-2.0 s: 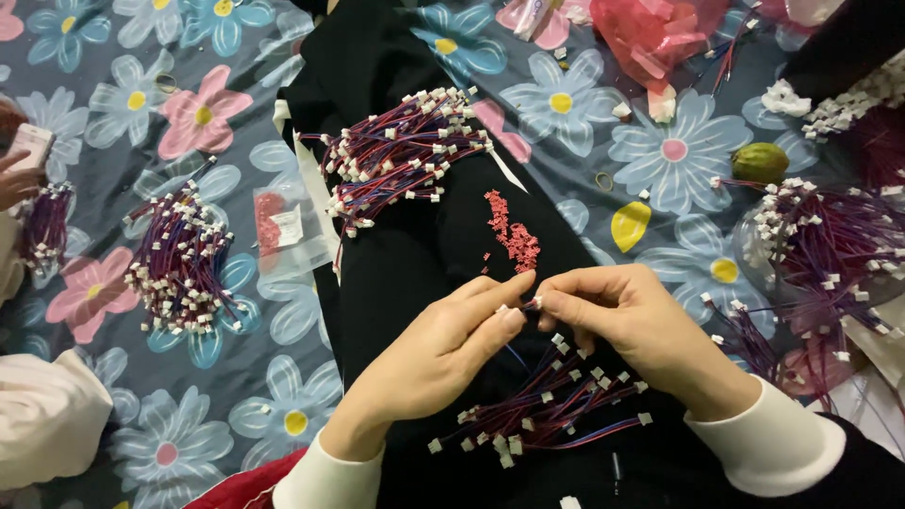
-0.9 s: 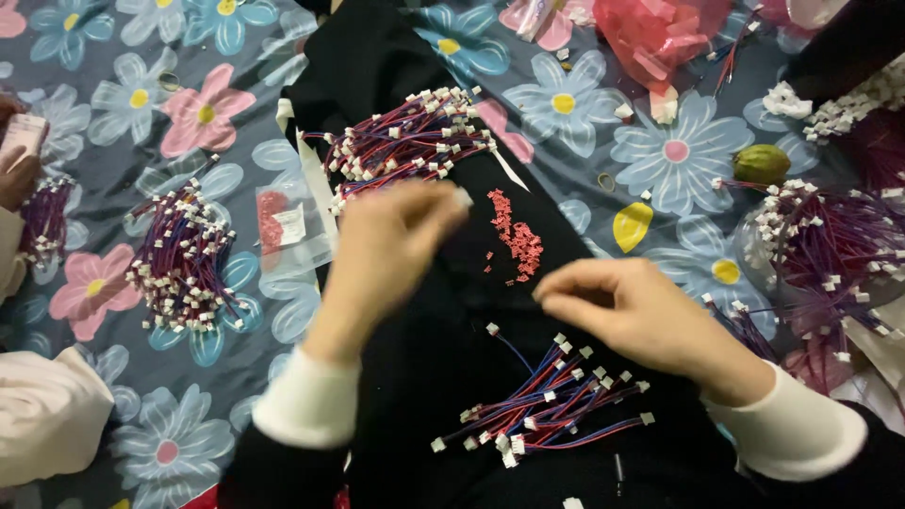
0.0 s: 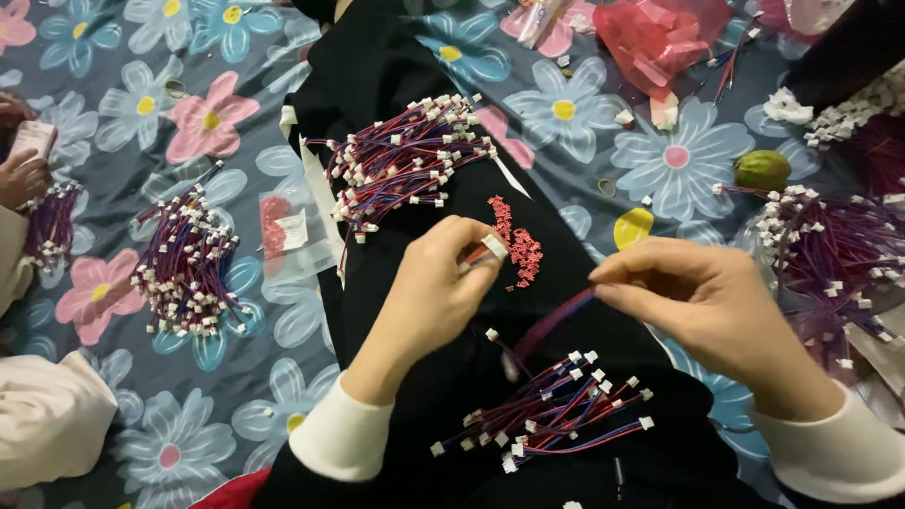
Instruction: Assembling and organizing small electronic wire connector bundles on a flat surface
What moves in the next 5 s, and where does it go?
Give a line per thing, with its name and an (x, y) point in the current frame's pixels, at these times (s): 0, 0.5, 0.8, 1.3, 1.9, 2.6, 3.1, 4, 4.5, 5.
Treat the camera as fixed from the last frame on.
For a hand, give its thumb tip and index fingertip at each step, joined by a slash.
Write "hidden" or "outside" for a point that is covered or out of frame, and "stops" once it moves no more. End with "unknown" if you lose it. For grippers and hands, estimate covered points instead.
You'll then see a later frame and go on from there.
wide white connector with short multicolored wires: (493, 247) (519, 285) (521, 303) (513, 314) (524, 331) (525, 335) (530, 322) (484, 261) (480, 255) (487, 265)
red and blue wire with white plugs: (549, 324) (555, 296) (553, 299) (549, 303) (554, 307) (545, 311) (538, 313) hidden hidden hidden
red and blue wire with white plugs: hidden hidden hidden hidden hidden hidden hidden (545, 364) (565, 338) (560, 310)
left hand: (492, 260)/(496, 253) (546, 287)/(555, 288) (564, 298)/(569, 285) (550, 316)/(546, 309) (521, 314)/(552, 315) (506, 322)/(556, 311) (533, 324)/(553, 291) (492, 278)/(473, 277) (494, 283)/(496, 281) (541, 297)/(536, 290)
right hand: (601, 296)/(595, 282) (570, 293)/(563, 301) (574, 291)/(567, 303) (567, 300)/(573, 274) (561, 309)/(547, 311) (563, 311)/(547, 317) (545, 320)/(532, 327) (565, 343)/(563, 342) (586, 309)/(574, 303) (614, 289)/(613, 286)

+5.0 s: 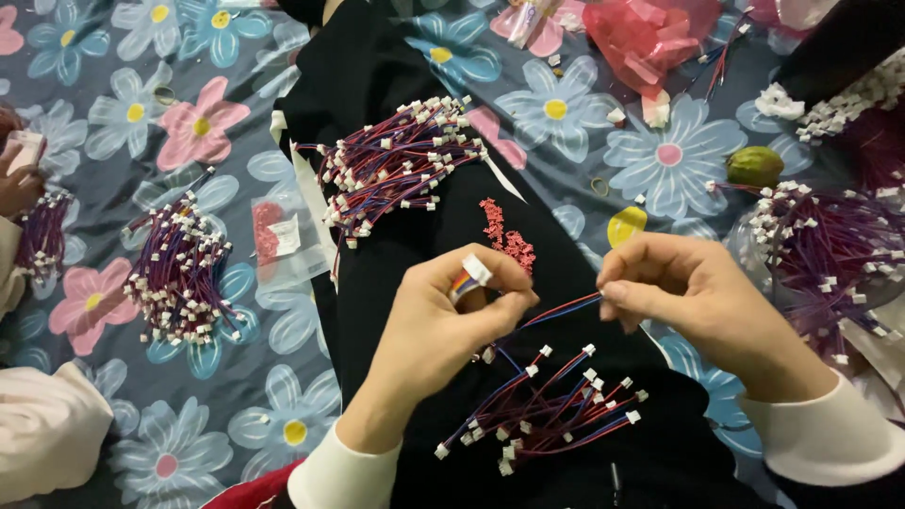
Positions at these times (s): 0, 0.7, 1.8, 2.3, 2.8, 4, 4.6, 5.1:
wide white connector with short multicolored wires: (475, 270) (516, 315) (518, 317) (467, 272) (429, 238) (483, 287) (495, 318) (481, 313)
red and blue wire with white plugs: (552, 312) (487, 301) (476, 304) hidden hidden hidden hidden hidden
red and blue wire with white plugs: hidden hidden hidden hidden hidden (517, 301) (471, 301) (506, 305)
left hand: (530, 301)/(525, 294) (515, 326)/(546, 297) (523, 323)/(533, 292) (416, 178)/(421, 164) (436, 259)/(434, 254) (512, 293)/(521, 281) (503, 307)/(517, 298) (526, 346)/(529, 282)
right hand: (605, 291)/(604, 287) (555, 302)/(541, 311) (531, 317)/(507, 315) (445, 278)/(445, 267) (457, 295)/(466, 284) (529, 281)/(520, 282) (530, 296)/(519, 301) (541, 297)/(531, 301)

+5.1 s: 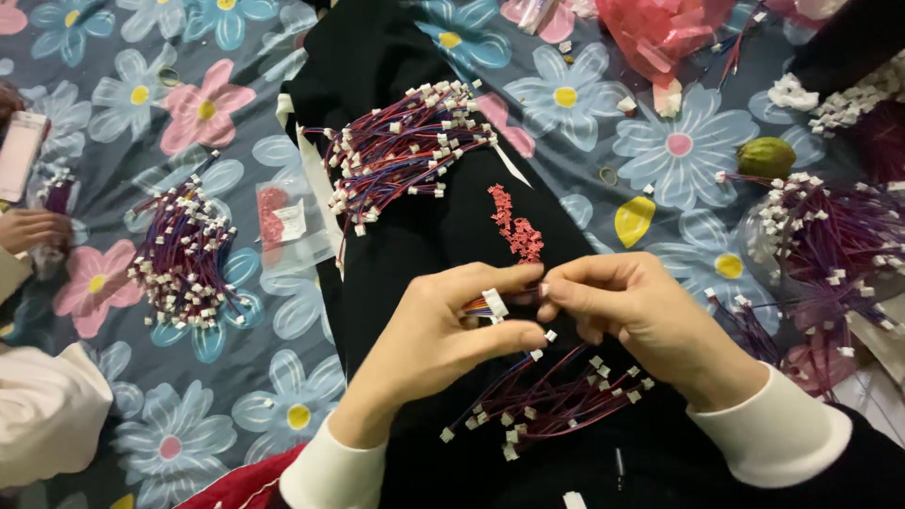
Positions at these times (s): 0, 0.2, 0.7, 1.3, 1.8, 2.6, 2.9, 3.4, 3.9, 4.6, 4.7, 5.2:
wide white connector with short multicolored wires: (493, 303) (519, 307) (521, 280) (506, 267) (504, 268) (517, 283) (517, 298) (509, 306) (514, 323) (528, 315) (527, 310) (531, 289)
red and blue wire with white plugs: (518, 296) (478, 292) (463, 259) hidden hidden hidden hidden hidden hidden hidden hidden hidden
red and blue wire with white plugs: hidden hidden hidden (507, 385) (516, 351) (536, 317) (539, 315) (531, 309) (486, 294) (532, 307) (532, 303) hidden
left hand: (539, 336)/(543, 272) (512, 304)/(539, 268) (516, 279)/(525, 261) (505, 280)/(497, 284) (499, 283)/(503, 268) (534, 293)/(539, 300) (543, 302)/(548, 293) (527, 311)/(535, 298) (517, 315)/(546, 301) (533, 316)/(543, 291) (531, 314)/(541, 292) (493, 231)/(477, 223)
right hand: (552, 288)/(542, 292) (547, 291)/(537, 295) (533, 288)/(518, 281) (534, 352)/(534, 352) (559, 323)/(549, 320) (550, 308)/(547, 313) (554, 293)/(551, 309) (550, 300)/(551, 267) (548, 302)/(541, 316) (536, 309)/(527, 319) (539, 305)/(531, 313) (563, 314)/(559, 304)

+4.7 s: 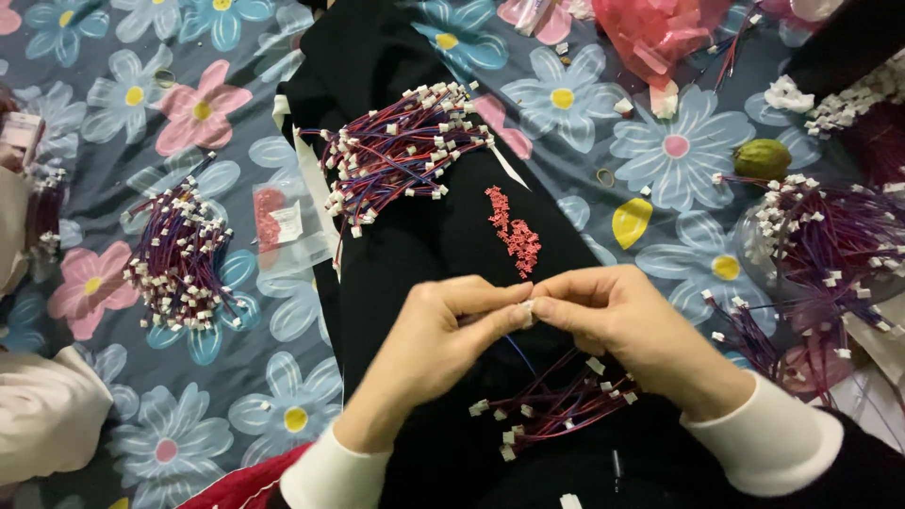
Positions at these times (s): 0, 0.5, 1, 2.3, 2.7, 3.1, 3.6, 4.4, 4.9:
wide white connector with short multicolored wires: (525, 312) (528, 291) (531, 275) (511, 299) (520, 317) (516, 325) (518, 302) (508, 260) (504, 242)
red and blue wire with white plugs: hidden (516, 323) (540, 303) (541, 298) (539, 293) (538, 294) (534, 288) hidden hidden
red and blue wire with white plugs: hidden hidden hidden hidden hidden hidden hidden (555, 378) (530, 332)
left hand: (529, 317)/(538, 294) (491, 233)/(475, 225) (516, 287)/(512, 279) (532, 303)/(543, 290) (528, 306)/(540, 297) (529, 305)/(546, 296) (529, 309)/(535, 273) (429, 160)/(426, 149) (516, 255)/(499, 256)
right hand: (536, 307)/(528, 315) (560, 315)/(556, 306) (564, 295)/(553, 284) (555, 300)/(551, 259) (552, 298)/(546, 282) (543, 292)/(530, 295) (548, 282)/(536, 283) (579, 362)/(567, 344) (556, 310)/(545, 304)

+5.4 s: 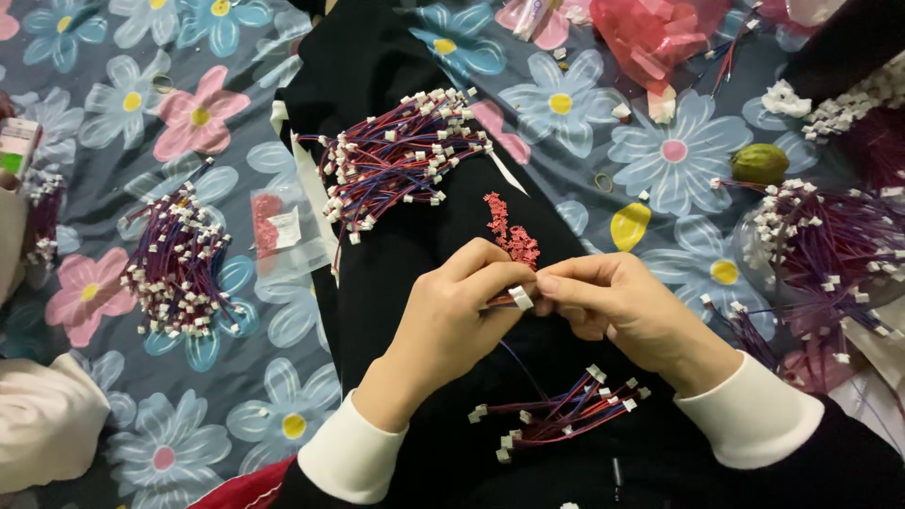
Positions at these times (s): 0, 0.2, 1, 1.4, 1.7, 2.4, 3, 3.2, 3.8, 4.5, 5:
wide white connector with short multicolored wires: (519, 297) (512, 298) (511, 319) (509, 315) (516, 312) (512, 287) (509, 270) (506, 269) (515, 293) (530, 321) (524, 314)
red and blue wire with white plugs: (527, 310) (501, 339) (531, 304) (529, 304) (528, 303) hidden hidden hidden hidden hidden hidden
red and blue wire with white plugs: hidden hidden hidden hidden hidden hidden (547, 358) (543, 347) (524, 338) (468, 337) (483, 321)
left hand: (515, 298)/(531, 280) (532, 297)/(541, 280) (516, 311)/(534, 301) (529, 310)/(541, 298) (510, 315)/(533, 279) (440, 177)/(433, 161) (511, 289)/(512, 277) (512, 285)/(513, 276) (544, 296)/(550, 282) (533, 314)/(548, 302) (561, 352)/(557, 277)
right hand: (542, 283)/(526, 286) (544, 289)/(530, 287) (538, 302)/(526, 304) (537, 298)/(526, 303) (533, 295)/(523, 297) (583, 387)/(585, 383) (571, 326)/(558, 319) (560, 306)/(549, 301) (554, 290)/(544, 293) (556, 299)/(545, 308) (561, 292)/(553, 310)

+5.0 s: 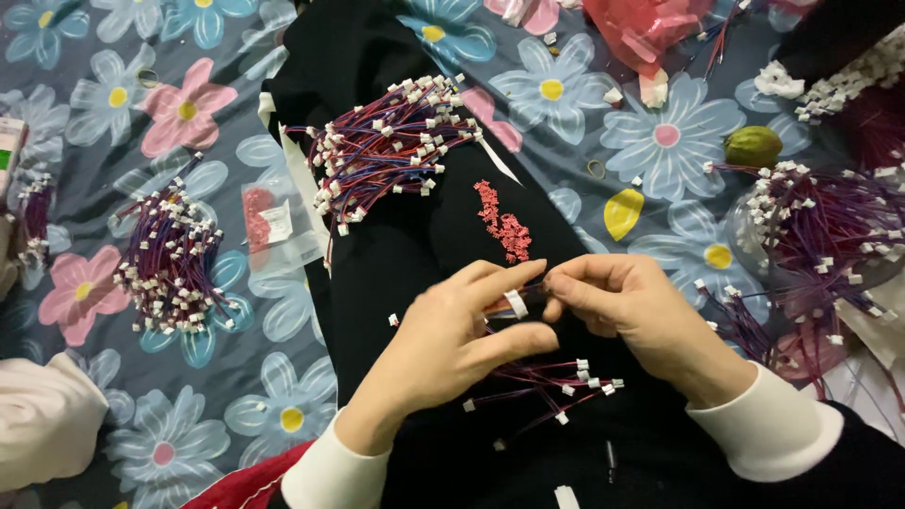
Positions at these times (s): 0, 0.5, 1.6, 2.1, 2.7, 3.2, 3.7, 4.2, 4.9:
wide white connector with short multicolored wires: (515, 303) (519, 298) (481, 268) (521, 291) (512, 275) (507, 306) (515, 321) (523, 309) (456, 216)
red and blue wire with white plugs: (474, 311) (522, 291) hidden hidden hidden hidden hidden hidden hidden
red and blue wire with white plugs: hidden hidden (431, 401) (525, 335) (537, 286) (532, 290) (532, 298) (529, 299) hidden
left hand: (552, 341)/(547, 265) (525, 303)/(532, 282) (486, 286)/(473, 284) (502, 291)/(504, 280) (529, 286)/(539, 270) (503, 312)/(530, 290) (495, 308)/(533, 291) (518, 308)/(542, 279) (449, 218)/(459, 216)
right hand: (553, 280)/(545, 299) (528, 289)/(515, 305) (465, 406)/(463, 401) (555, 316)/(542, 315) (548, 275)/(536, 274) (547, 285)/(527, 285) (538, 285)/(537, 308) (538, 290)/(535, 318) (541, 339)/(531, 315)

